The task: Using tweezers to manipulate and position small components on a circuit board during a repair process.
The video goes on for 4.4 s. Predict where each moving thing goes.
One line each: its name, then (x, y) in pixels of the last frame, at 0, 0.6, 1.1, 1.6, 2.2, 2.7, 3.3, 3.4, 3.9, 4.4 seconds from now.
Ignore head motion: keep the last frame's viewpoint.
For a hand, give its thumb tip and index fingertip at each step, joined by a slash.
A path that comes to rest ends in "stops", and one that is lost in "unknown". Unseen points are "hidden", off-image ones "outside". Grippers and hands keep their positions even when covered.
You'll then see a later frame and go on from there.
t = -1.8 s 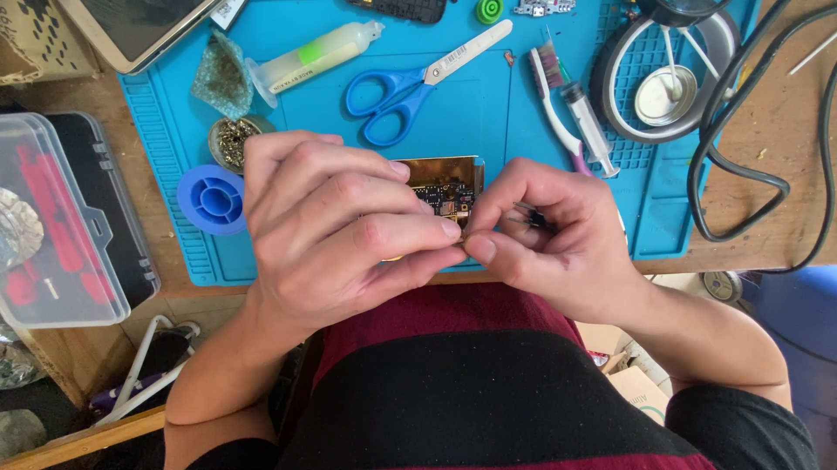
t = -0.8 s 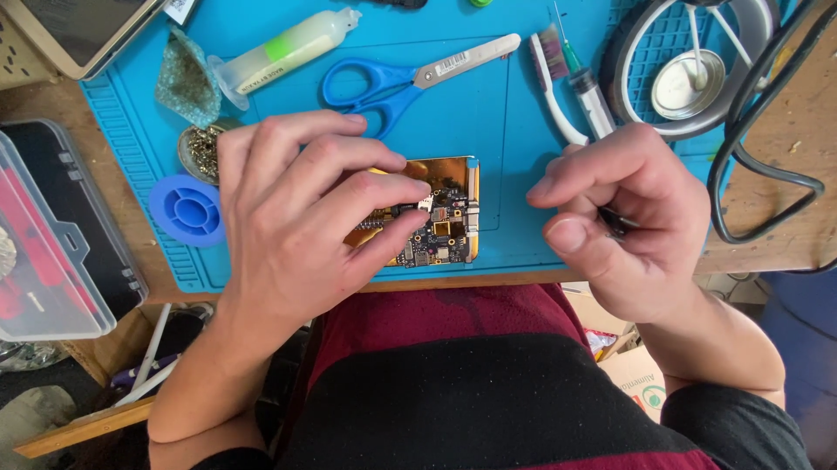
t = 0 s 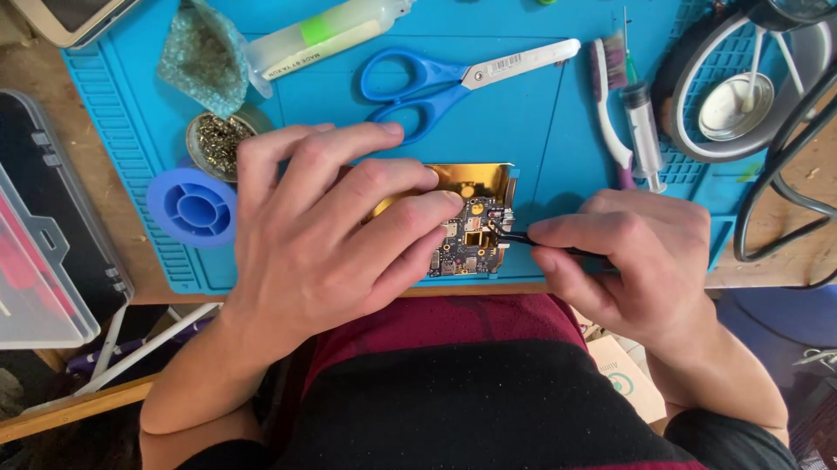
black curved tweezers: (556, 244) (555, 249) (533, 247) (510, 244) (507, 236) (499, 236) stops
purple and white toothbrush: (607, 131) (588, 156) (581, 161) stops
left hand: (443, 198)/(447, 203) (448, 190)/(450, 204) (433, 190)/(449, 214) (436, 178)/(451, 214) (424, 190)/(448, 214) (426, 194)/(444, 211) (418, 193)/(444, 214) stops
right hand: (540, 250)/(541, 227) (543, 268)/(549, 243) (535, 258)/(543, 242) (515, 252)/(516, 251) (520, 244)/(516, 243) (517, 252)/(513, 246) stops

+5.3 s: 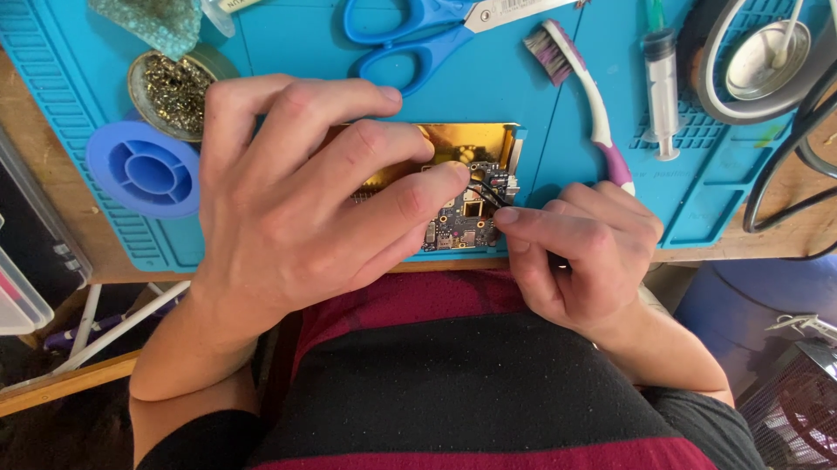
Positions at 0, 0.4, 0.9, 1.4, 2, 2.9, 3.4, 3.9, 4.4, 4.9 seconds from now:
purple and white toothbrush: (600, 120) (600, 120) (606, 111) (611, 108) stops
left hand: (428, 161)/(456, 174) (428, 152)/(455, 179) (420, 145)/(444, 186) (418, 139)/(445, 184) (416, 150)/(443, 183) (438, 160)/(454, 173) (440, 176)/(457, 173) (453, 176)/(453, 177) (444, 176)/(452, 176) (435, 176)/(454, 174)

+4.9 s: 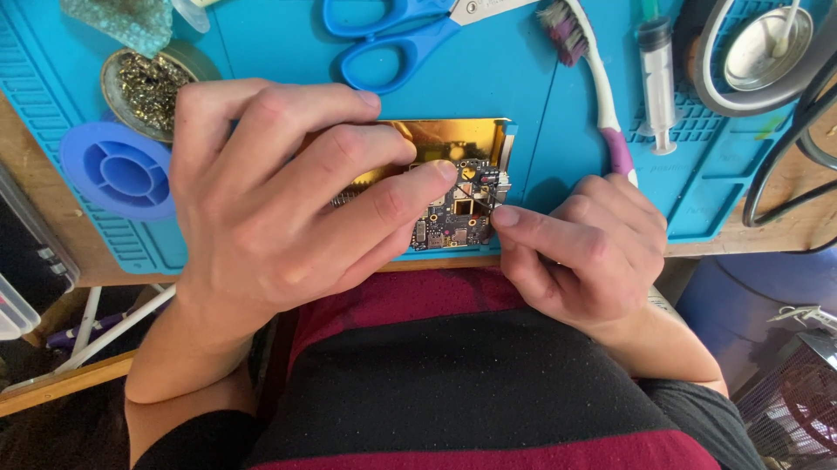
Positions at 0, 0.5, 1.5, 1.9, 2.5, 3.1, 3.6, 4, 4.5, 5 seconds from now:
left hand: (420, 176)/(443, 173) (418, 167)/(443, 170) (412, 161)/(422, 174) (403, 163)/(425, 176) (397, 163)/(428, 182) (399, 168)/(426, 181) (397, 171)/(428, 181) (399, 164)/(426, 179) (388, 158)/(428, 189) (388, 161)/(427, 185)

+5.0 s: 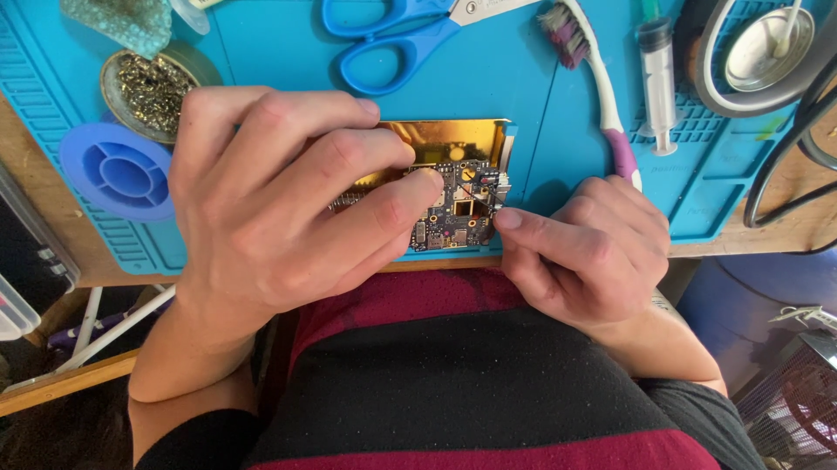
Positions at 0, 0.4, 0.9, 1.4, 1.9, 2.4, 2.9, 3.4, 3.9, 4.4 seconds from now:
left hand: (384, 160)/(425, 185) (391, 162)/(427, 185) (391, 164)/(427, 187) (391, 167)/(427, 187) (391, 162)/(427, 185) (394, 167)/(429, 187) (415, 160)/(429, 168) (413, 163)/(428, 173) (386, 160)/(419, 181) (403, 167)/(417, 179)

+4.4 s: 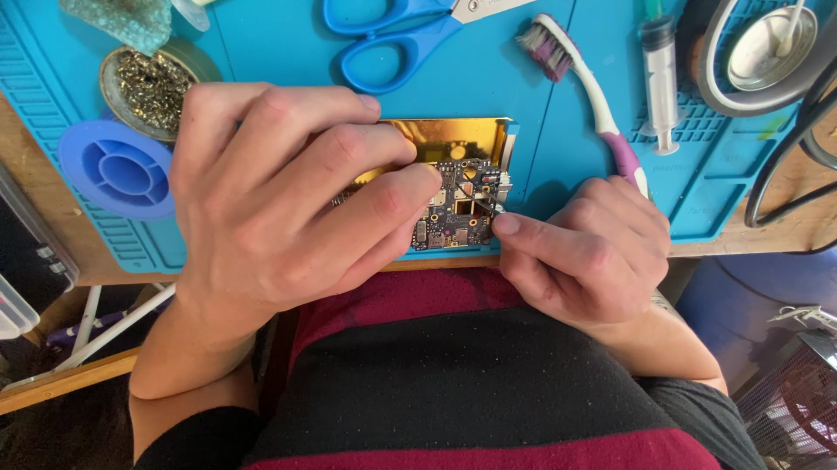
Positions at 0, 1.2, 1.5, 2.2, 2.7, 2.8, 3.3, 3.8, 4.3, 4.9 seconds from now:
black curved tweezers: (490, 211) (503, 214) (498, 210) (507, 209) (506, 210) (507, 208) (506, 211) (504, 196) (606, 210) outside
purple and white toothbrush: (602, 110) (602, 110) (602, 110) (602, 110) (602, 110) (602, 110) (602, 110) (602, 110) (603, 101) (535, 28)
left hand: (403, 165)/(418, 178) (398, 169)/(417, 179) (404, 154)/(412, 180) (407, 159)/(414, 174) (404, 156)/(416, 173) (407, 159)/(418, 174) (411, 162)/(418, 173) (404, 157)/(412, 177) (401, 146)/(411, 177) (401, 144)/(411, 175)
right hand: (513, 222)/(511, 219) (524, 224)/(528, 224) (520, 219)/(525, 218) (524, 225)/(528, 217) (524, 223)/(528, 219) (525, 223)/(529, 219) (522, 227)/(526, 219) (517, 211)/(513, 209) (601, 224)/(618, 194) (815, 34)/outside

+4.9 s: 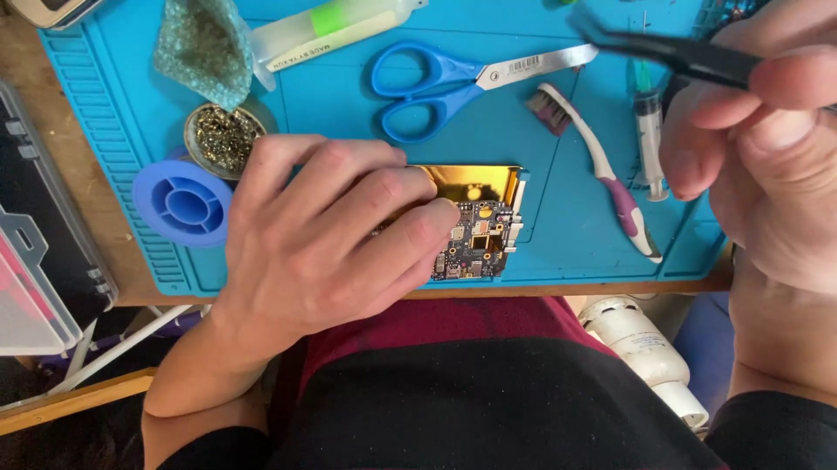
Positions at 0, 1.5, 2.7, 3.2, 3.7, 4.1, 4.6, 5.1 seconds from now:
black curved tweezers: (713, 63) (574, 129) (581, 126) (669, 233) (543, 282) (532, 269) (522, 266) (525, 263)
right hand: (764, 109)/(751, 79) (557, 141)/(570, 108) (562, 138)/(573, 102) (696, 256)/(718, 250) (524, 294)/(546, 274) (522, 274)/(542, 255) (512, 271)/(530, 253) (513, 270)/(534, 250)

